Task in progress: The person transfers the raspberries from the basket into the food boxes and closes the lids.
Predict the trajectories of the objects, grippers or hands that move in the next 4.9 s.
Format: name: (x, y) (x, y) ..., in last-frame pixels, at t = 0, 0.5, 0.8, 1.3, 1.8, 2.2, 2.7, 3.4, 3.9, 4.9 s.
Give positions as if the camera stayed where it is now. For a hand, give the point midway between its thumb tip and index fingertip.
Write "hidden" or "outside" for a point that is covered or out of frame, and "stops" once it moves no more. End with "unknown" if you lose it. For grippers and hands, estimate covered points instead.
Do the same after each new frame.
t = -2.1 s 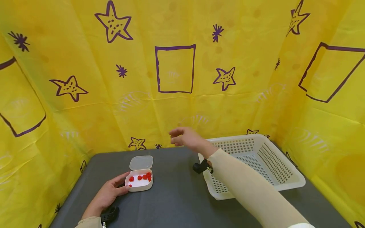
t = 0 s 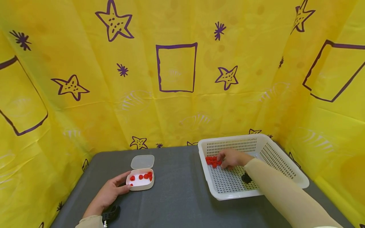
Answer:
red raspberry: (220, 163) (221, 161) (217, 141) (169, 145) (143, 160) (142, 161) hidden hidden hidden hidden
right hand: (219, 167) (221, 163) (215, 143) (166, 149) (139, 164) (138, 164) (150, 150) (213, 139) (217, 158) (224, 164)

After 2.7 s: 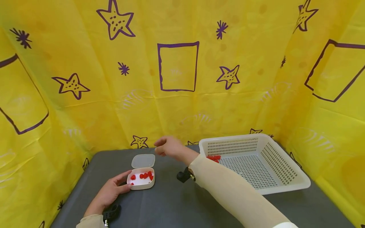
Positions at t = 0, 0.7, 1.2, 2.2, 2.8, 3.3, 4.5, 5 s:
red raspberry: (219, 157) (219, 157) (219, 157) (225, 159) (213, 135) (170, 142) hidden hidden
right hand: (151, 149) (214, 139) (218, 158) (225, 164) (210, 136) (166, 142) (141, 158) (163, 135)

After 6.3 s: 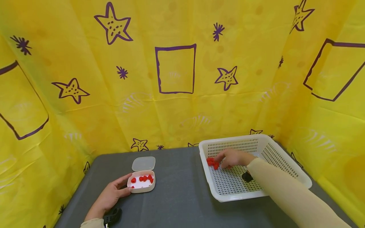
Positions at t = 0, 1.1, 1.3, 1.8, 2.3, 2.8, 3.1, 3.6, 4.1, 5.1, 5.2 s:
red raspberry: (217, 164) (220, 153) (219, 141) (176, 140) (150, 155) (147, 158) (146, 159) (146, 186) stops
right hand: (217, 167) (219, 156) (216, 142) (172, 142) (145, 158) (142, 160) (142, 160) (143, 157) (181, 127) (215, 160) (215, 161)

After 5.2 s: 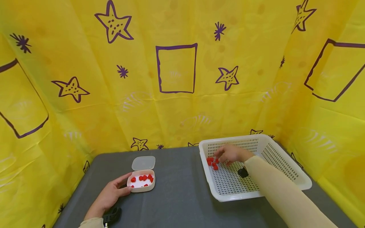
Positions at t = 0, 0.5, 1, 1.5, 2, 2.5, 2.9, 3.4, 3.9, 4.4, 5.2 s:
red raspberry: (217, 160) (217, 161) (221, 162) (224, 159) (198, 137) (161, 145) (148, 157) (148, 183) stops
right hand: (215, 161) (217, 166) (220, 171) (224, 164) (195, 139) (156, 147) (143, 159) (144, 161) (163, 139) (205, 140) (219, 171)

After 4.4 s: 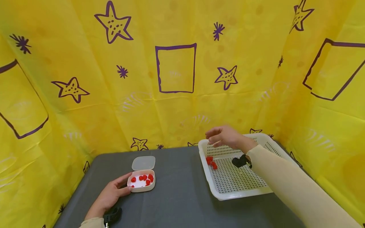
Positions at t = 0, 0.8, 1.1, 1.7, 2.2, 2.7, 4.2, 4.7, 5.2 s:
red raspberry: (215, 167) (219, 167) (220, 168) (224, 154) (189, 138) (148, 148) hidden hidden hidden
right hand: (205, 139) (219, 170) (220, 172) (223, 157) (186, 140) (145, 151) (169, 134) (207, 145) (211, 165)

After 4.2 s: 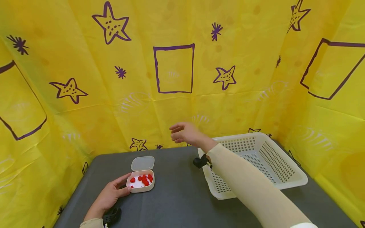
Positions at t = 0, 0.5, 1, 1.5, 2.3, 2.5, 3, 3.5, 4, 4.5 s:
red raspberry: (212, 163) (212, 163) (212, 163) (213, 163) (208, 135) (194, 133) (157, 144) (146, 158) hidden hidden
right hand: (167, 134) (206, 145) (210, 165) (213, 168) (206, 136) (191, 134) (152, 145) (141, 160) (146, 156) (184, 132)

